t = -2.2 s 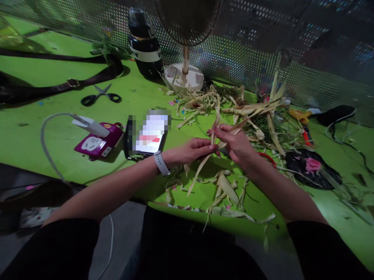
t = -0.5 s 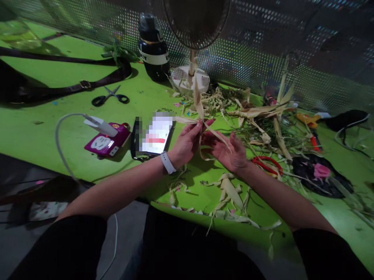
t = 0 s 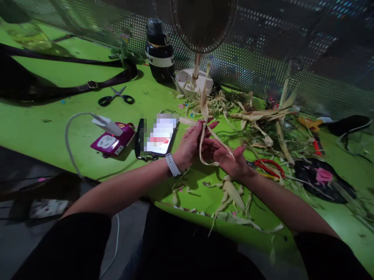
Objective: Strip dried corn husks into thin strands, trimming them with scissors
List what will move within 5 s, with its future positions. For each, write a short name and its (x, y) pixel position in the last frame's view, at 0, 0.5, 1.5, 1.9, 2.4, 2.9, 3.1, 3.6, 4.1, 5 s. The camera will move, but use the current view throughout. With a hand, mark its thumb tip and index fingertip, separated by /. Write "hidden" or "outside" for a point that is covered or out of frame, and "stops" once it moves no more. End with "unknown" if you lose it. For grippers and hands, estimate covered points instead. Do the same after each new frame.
bunch of dried corn husk strips: (205, 124) (212, 131) (216, 133) (220, 138) (212, 130) (211, 129) (212, 128) (215, 133) (214, 134) (222, 150)
left hand: (205, 119)/(212, 120) (217, 132)/(220, 127) (219, 135)/(219, 132) (225, 142)/(225, 142) (217, 128)/(214, 131) (217, 127)/(213, 133) (216, 127)/(214, 132) (218, 131)/(218, 138) (217, 134)/(213, 142) (227, 153)/(222, 161)
right hand: (243, 148)/(202, 143) (209, 145)/(206, 146) (237, 125)/(235, 136) (231, 124)/(231, 140) (217, 139)/(224, 150) (225, 139)/(235, 150) (228, 140)/(239, 150) (218, 140)/(221, 149) (219, 142)/(226, 153) (227, 144)/(221, 138)

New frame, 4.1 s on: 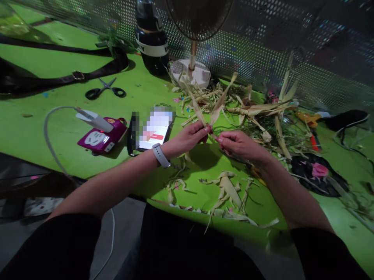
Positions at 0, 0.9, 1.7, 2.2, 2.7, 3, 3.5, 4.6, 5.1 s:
bunch of dried corn husk strips: (210, 130) (219, 146) (219, 147) (209, 134) (205, 128) (208, 130) (198, 123) (207, 123) (211, 129)
left hand: (214, 129)/(210, 138) (223, 149)/(218, 157) (223, 142)/(223, 155) (216, 131)/(215, 136) (212, 127)/(209, 128) (211, 128)/(212, 128) (207, 124)/(205, 120) (212, 127)/(209, 123) (212, 137)/(210, 133)
right hand: (216, 138)/(223, 149) (224, 139)/(218, 133) (228, 118)/(222, 125) (221, 141)/(217, 138) (199, 146)/(206, 156) (197, 149)/(203, 160) (209, 144)/(209, 148) (216, 130)/(225, 113) (220, 137)/(216, 138)

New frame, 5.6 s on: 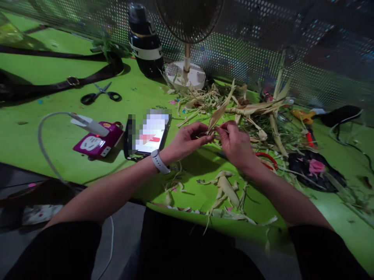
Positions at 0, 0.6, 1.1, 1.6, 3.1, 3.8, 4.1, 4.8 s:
bunch of dried corn husk strips: (212, 131) (203, 124) (200, 127) (212, 136) (207, 130) (213, 139) (213, 136) (208, 134)
left hand: (214, 138)/(211, 133) (205, 124)/(200, 123) (204, 127)/(200, 124) (211, 137)/(210, 139) (209, 129)/(206, 132) (219, 148)/(210, 143) (215, 143)/(203, 138) (211, 137)/(198, 131)
right hand: (216, 128)/(217, 129) (217, 134)/(217, 135) (211, 138)/(208, 136) (222, 125)/(222, 125) (228, 134)/(221, 129) (225, 126)/(214, 138) (221, 125)/(217, 135) (214, 131)/(217, 135)

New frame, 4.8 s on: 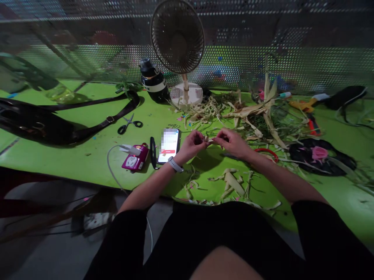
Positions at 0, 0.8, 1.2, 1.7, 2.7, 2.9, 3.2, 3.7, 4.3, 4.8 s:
bunch of dried corn husk strips: (209, 142) (210, 141) (212, 146) (213, 144) (209, 147) (210, 147) (210, 145) (212, 144) (210, 148) (213, 150)
left hand: (212, 144)/(202, 140) (210, 140)/(208, 141) (210, 141)/(207, 143) (210, 144)/(209, 146) (211, 145)/(211, 146) (211, 141)/(207, 148) (207, 145)/(212, 137) (208, 146)/(210, 143) (209, 150)/(209, 146) (213, 147)/(207, 155)
right hand: (213, 139)/(217, 141) (212, 141)/(216, 132) (213, 145)/(214, 143) (215, 146)/(216, 145) (211, 150)/(210, 145) (216, 149)/(212, 145) (217, 146)/(213, 143) (213, 144)/(212, 144) (215, 149)/(214, 150) (218, 148)/(211, 146)

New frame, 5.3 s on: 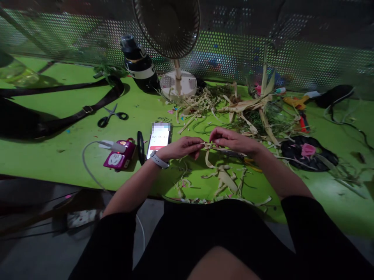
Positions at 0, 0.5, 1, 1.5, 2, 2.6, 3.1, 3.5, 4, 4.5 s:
bunch of dried corn husk strips: (209, 147) (210, 147) (210, 148) (211, 158) (208, 146) (202, 134) (198, 131) (200, 133) (200, 135) (196, 132)
left hand: (205, 148)/(203, 154) (208, 143)/(198, 152) (208, 146)/(210, 144) (211, 155)/(210, 158) (208, 145)/(208, 148) (204, 138)/(200, 132) (200, 133)/(196, 128) (205, 135)/(203, 135) (203, 135)/(202, 141) (195, 125)/(197, 133)
right hand: (214, 144)/(211, 142) (209, 143)/(211, 142) (211, 145)/(207, 140) (214, 151)/(212, 148) (225, 119)/(223, 116) (206, 142)/(209, 147) (205, 142)/(213, 148) (212, 132)/(216, 144) (204, 120)/(211, 133) (199, 135)/(208, 142)

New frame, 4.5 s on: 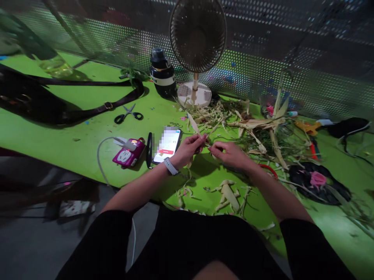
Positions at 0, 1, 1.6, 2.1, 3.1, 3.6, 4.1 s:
bunch of dried corn husk strips: (206, 142) (216, 159) (205, 140) (204, 138) (205, 138) (207, 140) (212, 161)
left hand: (208, 136)/(207, 143) (220, 159)/(218, 164) (208, 138)/(211, 139) (207, 139)/(207, 137) (206, 137)/(206, 137) (210, 141)/(208, 140) (218, 162)/(216, 167)
right hand: (210, 146)/(216, 154) (214, 147)/(218, 158) (248, 114)/(241, 130) (204, 154)/(207, 157) (215, 136)/(216, 150) (209, 147)/(216, 157) (223, 143)/(215, 148)

